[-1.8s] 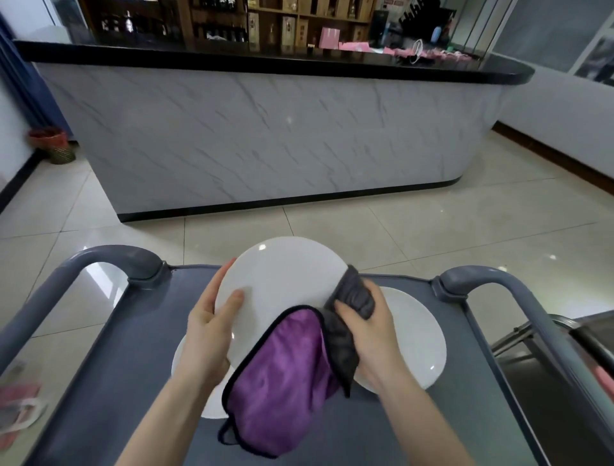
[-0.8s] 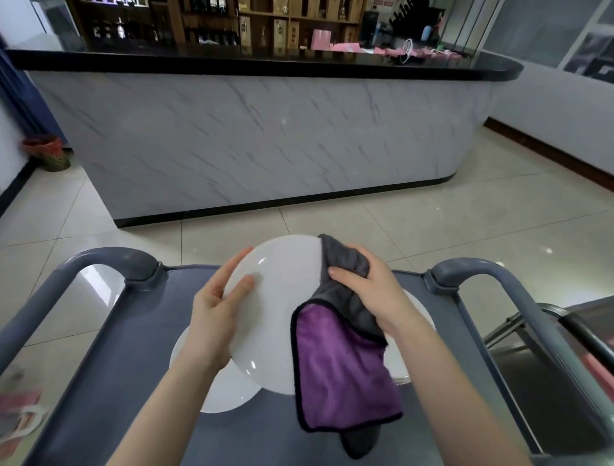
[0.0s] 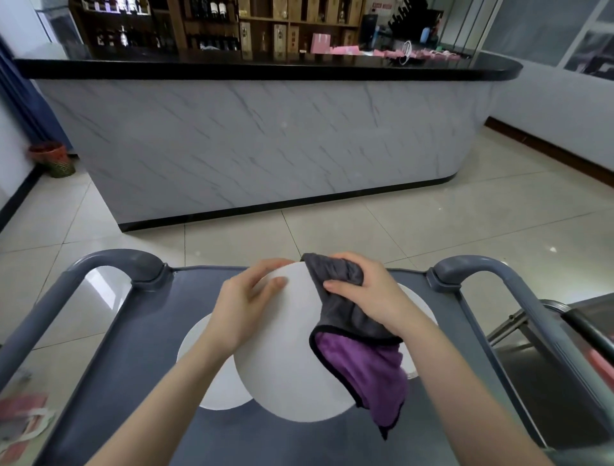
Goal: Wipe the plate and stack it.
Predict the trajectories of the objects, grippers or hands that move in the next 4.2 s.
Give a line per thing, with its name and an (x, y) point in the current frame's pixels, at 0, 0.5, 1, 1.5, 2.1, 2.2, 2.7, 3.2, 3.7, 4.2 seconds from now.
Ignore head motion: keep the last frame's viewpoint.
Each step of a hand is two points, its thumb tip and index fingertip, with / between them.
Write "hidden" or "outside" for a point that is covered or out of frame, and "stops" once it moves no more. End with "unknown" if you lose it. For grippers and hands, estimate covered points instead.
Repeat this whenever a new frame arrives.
white plate: (299, 341) (289, 332) (291, 304) (292, 281) (294, 332) (297, 333) (298, 316) (294, 307) (300, 322) (294, 320)
purple and gray cloth: (357, 336) (337, 351) (320, 347) (309, 341) (347, 334) (350, 333) (347, 333) (314, 365) (345, 336) (343, 340)
left hand: (281, 278)/(294, 266) (273, 281)/(283, 265) (249, 270)/(254, 251) (240, 277)/(241, 257) (291, 275)/(292, 249) (286, 277)/(291, 258) (280, 277)/(282, 262) (258, 303)/(260, 293) (270, 273)/(277, 277) (273, 269)/(278, 271)
right hand: (324, 283)/(321, 265) (323, 286)/(325, 270) (335, 287)/(337, 271) (341, 287)/(346, 275) (318, 279)/(314, 261) (326, 280)/(322, 264) (336, 278)/(337, 261) (343, 302)/(347, 289) (333, 280)/(334, 263) (329, 280)/(329, 262)

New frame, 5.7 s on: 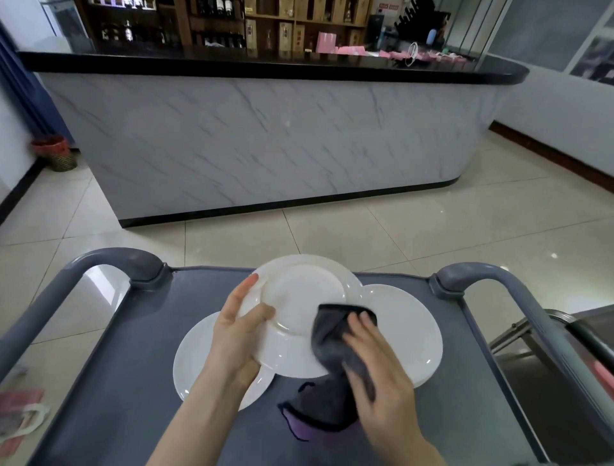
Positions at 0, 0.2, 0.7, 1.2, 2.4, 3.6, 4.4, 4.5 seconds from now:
white plate: (299, 315) (300, 315) (313, 331) (296, 350) (270, 313) (245, 305) (241, 271) (255, 276)
purple and gray cloth: (331, 377) (354, 352) (363, 377) (337, 307) (310, 381) (314, 348) (273, 341) (277, 336)
left hand: (276, 311)/(267, 276) (270, 305)/(262, 265) (287, 324)/(281, 264) (260, 276)/(271, 259) (235, 281)/(237, 256) (215, 275)/(213, 243) (216, 256)/(206, 220) (230, 268)/(223, 231)
right hand: (345, 358)/(340, 331) (362, 315)/(359, 283) (340, 289)/(329, 256) (299, 311)/(273, 282) (303, 334)/(293, 302) (309, 316)/(297, 285) (250, 329)/(246, 296) (242, 309)/(241, 280)

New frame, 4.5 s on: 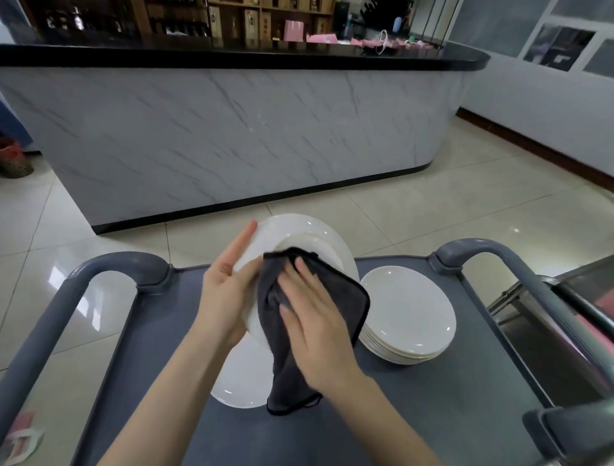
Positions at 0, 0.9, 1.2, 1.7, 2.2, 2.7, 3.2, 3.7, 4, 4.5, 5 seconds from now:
white plate: (297, 264) (328, 278) (372, 264) (417, 290) (410, 306) stops
white plate: (246, 367) (246, 367) (246, 367) (246, 367) (246, 367) (246, 367) (246, 367) (252, 353) (252, 332) (262, 305) (294, 289)
purple and gray cloth: (297, 325) (327, 400) (327, 400) (327, 400) (327, 400) (327, 400) (327, 400) (327, 400) (327, 400) (322, 403) (329, 332)
left hand: (269, 259)/(259, 222) (284, 255)/(280, 237) (324, 230)/(334, 239) (364, 282)/(368, 272) (364, 297)/(370, 285) (355, 296)/(351, 286) (229, 346)/(216, 331) (211, 373)/(205, 353) (223, 336)/(205, 321) (217, 298)/(216, 277) (247, 277)/(263, 256)
right hand: (286, 298)/(279, 270) (368, 306)/(362, 286) (417, 266)/(412, 262) (459, 287)/(466, 278) (449, 305)/(445, 293) (440, 296)/(441, 281) (304, 337)/(306, 318) (294, 355)/(291, 342) (300, 339)/(296, 318) (321, 432)/(321, 406) (341, 282)/(337, 298)

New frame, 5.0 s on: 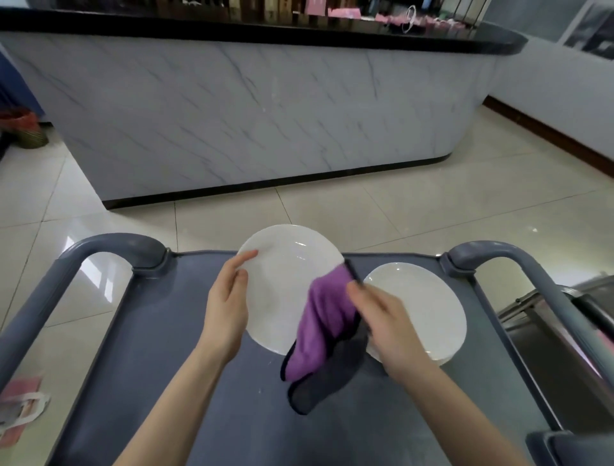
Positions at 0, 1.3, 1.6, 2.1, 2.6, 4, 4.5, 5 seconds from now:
white plate: (288, 288) (302, 267) (306, 275) (316, 272) (298, 270) (289, 279) (289, 297) (299, 311)
purple and gray cloth: (324, 334) (289, 322) (322, 327) (291, 333) (263, 327) (314, 328) (331, 322) (320, 309)
left hand: (240, 271)/(257, 250) (234, 256)/(242, 220) (251, 261)/(259, 228) (250, 256)/(254, 228) (224, 254)/(235, 222) (242, 267)/(234, 227) (244, 272)/(237, 237) (259, 277)/(258, 240)
right hand: (339, 286)/(333, 304) (284, 328)/(267, 305) (298, 247)/(300, 217) (269, 269)/(262, 237) (245, 303)/(229, 264) (341, 277)/(347, 278) (337, 264)/(337, 265) (326, 238)/(327, 241)

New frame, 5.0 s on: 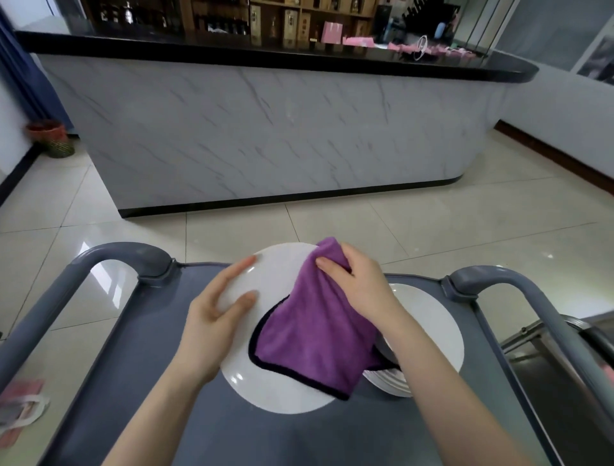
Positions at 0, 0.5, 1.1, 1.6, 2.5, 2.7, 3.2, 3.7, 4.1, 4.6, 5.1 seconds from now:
white plate: (288, 327) (294, 317) (302, 308) (293, 342) (295, 310) (297, 338) (314, 304) (303, 321) (303, 331) (300, 307) (295, 349)
purple and gray cloth: (315, 327) (330, 323) (328, 347) (335, 360) (318, 348) (339, 348) (334, 356) (338, 354) (344, 352) (319, 365) (339, 365)
left hand: (253, 291)/(253, 256) (261, 282)/(264, 246) (264, 276)/(246, 229) (267, 283)/(273, 265) (250, 272)/(254, 251) (273, 279)/(284, 262) (267, 289)/(258, 269) (251, 284)/(261, 275) (284, 284)/(285, 254) (258, 307)/(238, 285) (272, 285)/(281, 272)
right hand: (320, 257)/(322, 259) (322, 251)/(322, 245) (351, 277)/(349, 270) (339, 296)/(333, 292) (346, 280)/(343, 278) (319, 274)/(326, 276) (366, 291)/(362, 290) (351, 290)/(345, 284) (349, 284)/(344, 286) (353, 304)/(346, 303) (337, 296)/(332, 298)

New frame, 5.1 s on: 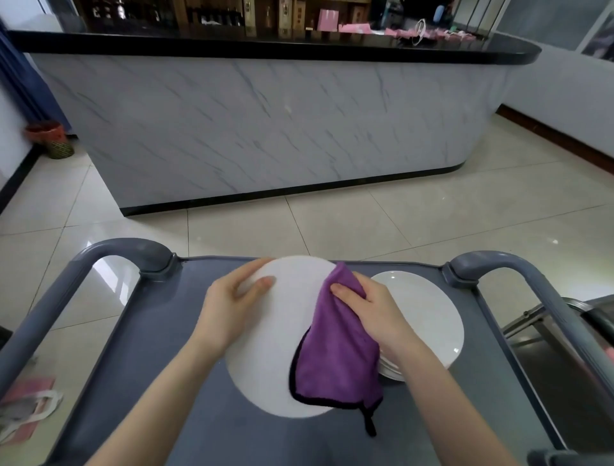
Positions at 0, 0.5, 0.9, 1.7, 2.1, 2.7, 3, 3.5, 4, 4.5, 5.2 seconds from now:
white plate: (294, 336) (295, 319) (298, 298) (289, 312) (284, 299) (274, 304) (272, 302) (269, 323) (274, 328) (277, 307) (271, 286)
purple and gray cloth: (338, 351) (337, 336) (316, 345) (288, 355) (295, 352) (299, 364) (293, 337) (301, 326) (310, 325) (325, 311) (306, 334)
left hand: (269, 275)/(278, 261) (272, 262)/(281, 248) (249, 281)/(247, 268) (256, 311)/(254, 287) (258, 289)/(252, 263) (255, 291)/(237, 257) (263, 293)/(245, 255) (274, 311)/(257, 250) (271, 311)/(254, 252) (255, 293)/(239, 243) (241, 275)/(217, 242)
right hand: (334, 284)/(330, 286) (338, 271)/(336, 279) (353, 288)/(345, 291) (294, 362)/(287, 329) (299, 294)/(302, 268) (306, 311)/(309, 282) (286, 292)/(290, 260) (290, 275)/(283, 241) (293, 274)/(284, 242) (318, 261)/(313, 232) (332, 329)/(329, 291)

